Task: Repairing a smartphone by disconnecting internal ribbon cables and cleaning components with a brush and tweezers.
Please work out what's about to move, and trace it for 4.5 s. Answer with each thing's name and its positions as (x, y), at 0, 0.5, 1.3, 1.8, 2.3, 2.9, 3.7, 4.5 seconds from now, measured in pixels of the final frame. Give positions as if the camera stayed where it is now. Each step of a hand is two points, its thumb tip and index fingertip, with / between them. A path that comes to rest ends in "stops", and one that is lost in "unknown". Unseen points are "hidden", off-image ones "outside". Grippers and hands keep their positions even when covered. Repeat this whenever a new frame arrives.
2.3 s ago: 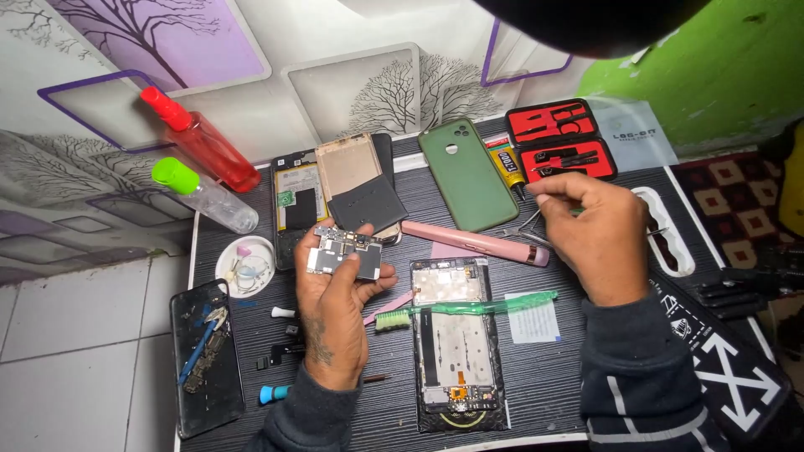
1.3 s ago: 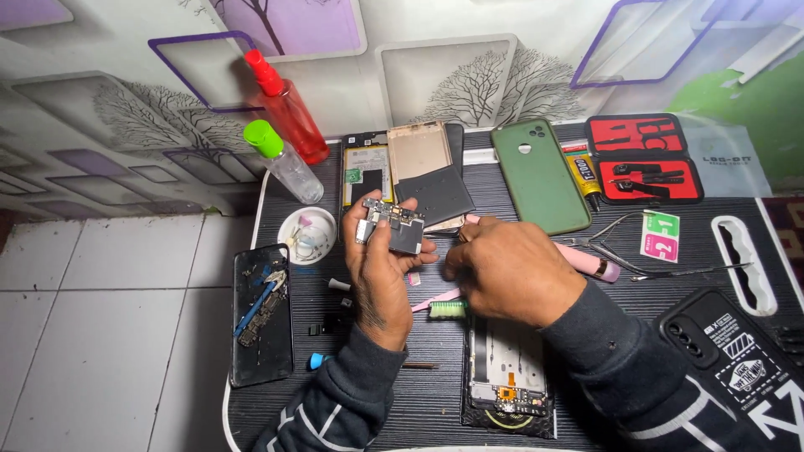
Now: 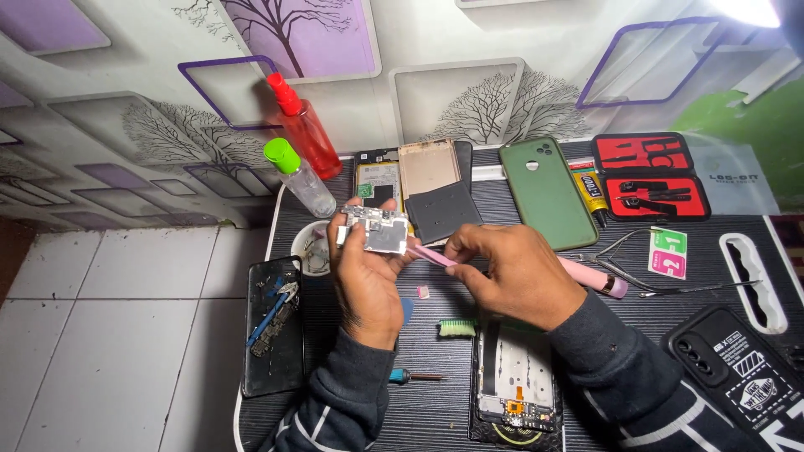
phone motherboard: (377, 232) (427, 244) (444, 257) (441, 250) (439, 248) (440, 250) (438, 250) (437, 256)
pink tweezers: (435, 257) (488, 216) (507, 239) (544, 234) (539, 275) (533, 289) (528, 299) (530, 309)
left hand: (357, 228)/(357, 205) (417, 239)/(420, 214) (434, 242)/(443, 223) (446, 252)/(443, 220) (443, 251)/(440, 218) (446, 252)/(442, 222) (449, 256)/(444, 223) (454, 265)/(445, 235)
right hand: (453, 267)/(450, 259) (495, 243)/(489, 188) (505, 246)/(488, 228) (524, 236)/(534, 196) (504, 270)/(498, 266) (492, 271)/(486, 273) (490, 270)/(477, 276) (494, 277)/(476, 288)

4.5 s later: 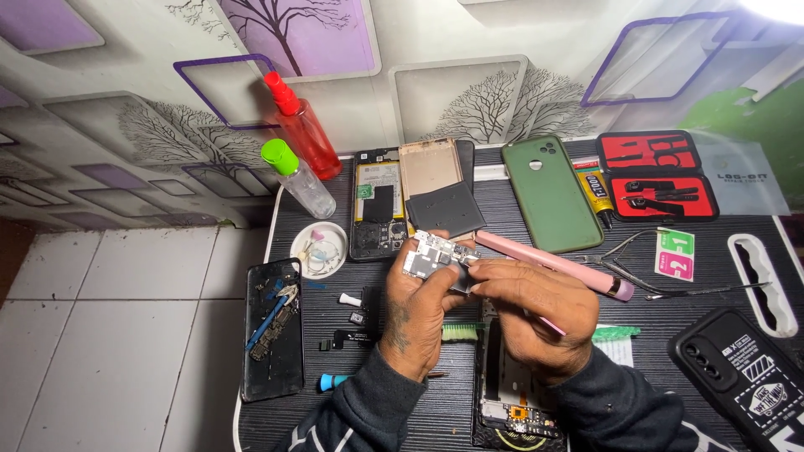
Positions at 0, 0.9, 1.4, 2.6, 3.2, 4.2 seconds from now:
pink tweezers: (534, 313) (527, 289) (538, 286) (523, 311) (511, 331) (520, 326)
right hand: (497, 282)/(479, 293) (496, 269)/(492, 260) (501, 270)/(497, 275) (494, 282)/(473, 290) (487, 302)/(460, 298) (484, 285)/(463, 294)

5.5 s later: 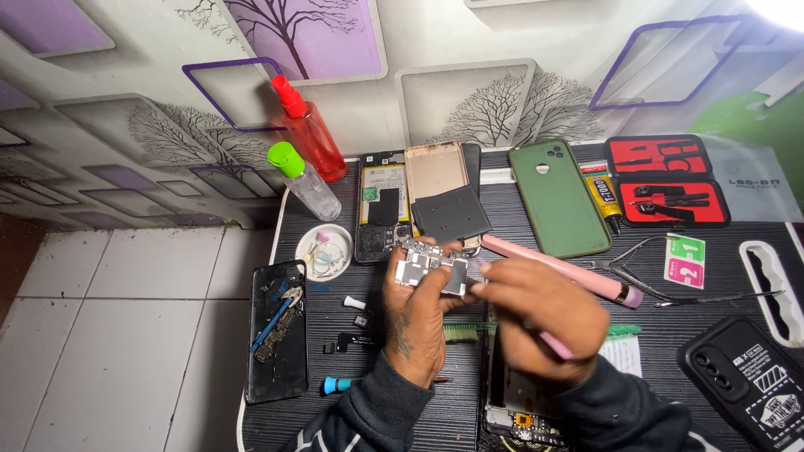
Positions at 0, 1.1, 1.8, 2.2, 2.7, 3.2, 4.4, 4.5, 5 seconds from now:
phone motherboard: (431, 269) (468, 282) (503, 320) (511, 331) (503, 331) (438, 280) (440, 305) stops
pink tweezers: (538, 329) (520, 260) (520, 270) (529, 275) (530, 266) (516, 265) (508, 270) stops
left hand: (445, 271)/(431, 244) (472, 287)/(476, 259) (488, 317)/(510, 287) (498, 328)/(511, 306) (486, 316)/(509, 272) (422, 265)/(439, 248) (455, 244)/(452, 229) (458, 249)/(454, 233) (456, 245)/(456, 238)
right hand: (503, 293)/(476, 292) (524, 294)/(495, 237) (547, 289)/(516, 295) (553, 289)/(520, 296) (549, 278)/(520, 281) (541, 284)/(512, 282) (529, 288)/(509, 288) (531, 287)/(511, 284) (526, 287)/(507, 278)

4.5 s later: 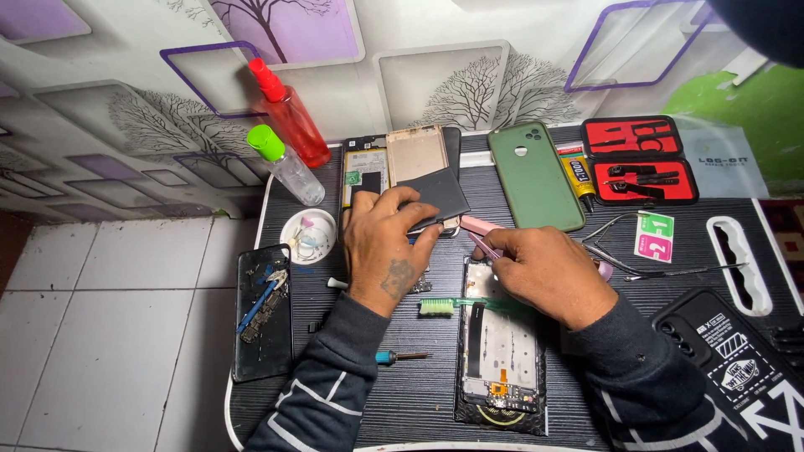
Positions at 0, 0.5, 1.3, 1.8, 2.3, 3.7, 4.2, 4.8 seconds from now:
pink tweezers: (486, 249) (483, 248) (476, 254) (474, 262) (464, 265) stops
green toothbrush: (500, 305) (500, 305) (500, 305) (500, 305) (481, 299) (484, 238) (488, 234) (497, 236)
left hand: (437, 229)/(433, 213) (436, 225)/(436, 219) (420, 226)/(423, 223) (421, 227)/(423, 224) (424, 237)/(427, 234) (409, 222)/(404, 222) (407, 224)/(406, 225) (414, 229)/(411, 230)
right hand: (507, 264)/(489, 263) (502, 264)/(485, 257) (489, 263)/(477, 247) (480, 265)/(478, 258) (493, 287)/(491, 286) (502, 252)/(498, 234) (514, 250)/(509, 235) (518, 246)/(514, 233)

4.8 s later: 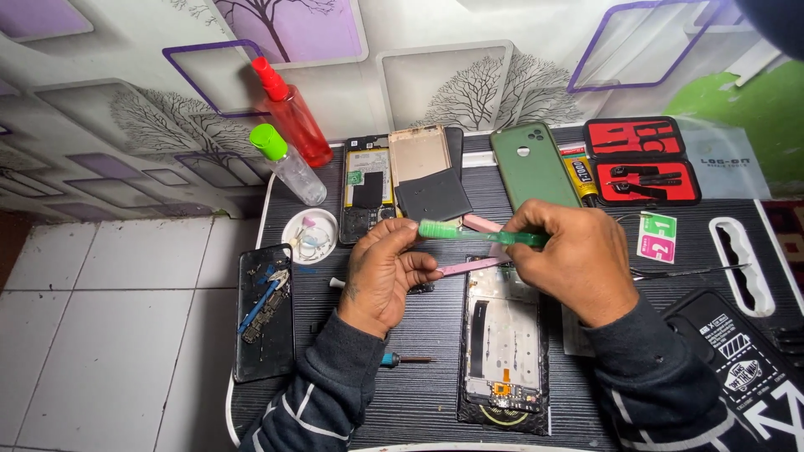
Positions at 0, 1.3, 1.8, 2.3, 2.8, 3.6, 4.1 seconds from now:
left hand: (416, 231)/(413, 232) (431, 240)/(426, 214) (427, 242)/(423, 205) (415, 232)/(422, 220) (416, 235)/(422, 222) (414, 237)/(410, 200) (412, 234)/(402, 191)
right hand: (520, 248)/(516, 235) (524, 245)/(519, 231) (523, 252)/(517, 239) (537, 251)/(530, 235) (528, 255)/(522, 242) (522, 252)/(521, 238) (525, 245)/(519, 233)

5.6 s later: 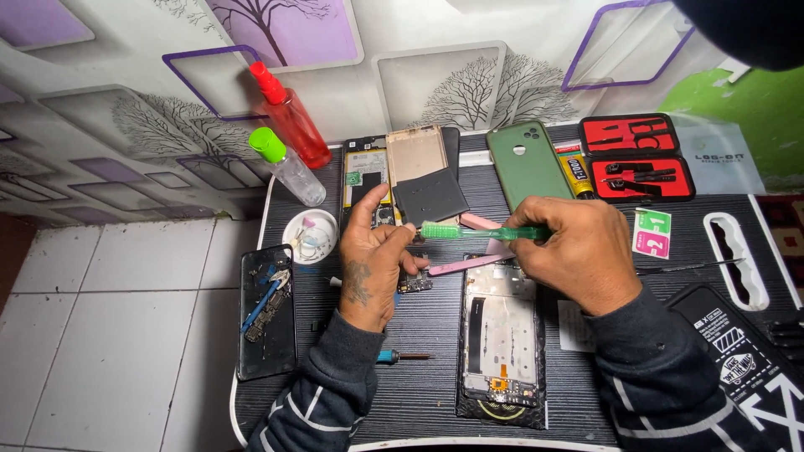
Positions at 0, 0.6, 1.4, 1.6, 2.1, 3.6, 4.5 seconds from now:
green toothbrush: (504, 234) (504, 230) (502, 226) (498, 230) (494, 236) (509, 215) (508, 210)
left hand: (408, 230)/(384, 186) (417, 231)/(394, 183) (422, 233)/(416, 205) (422, 231)/(414, 201) (423, 229)/(417, 209) (443, 291)/(445, 294) (456, 278)/(457, 283)
right hand: (524, 242)/(520, 232) (522, 239)/(520, 230) (514, 243)/(508, 229) (513, 247)/(504, 234) (506, 249)/(499, 237) (525, 230)/(521, 216) (525, 222)/(518, 215)

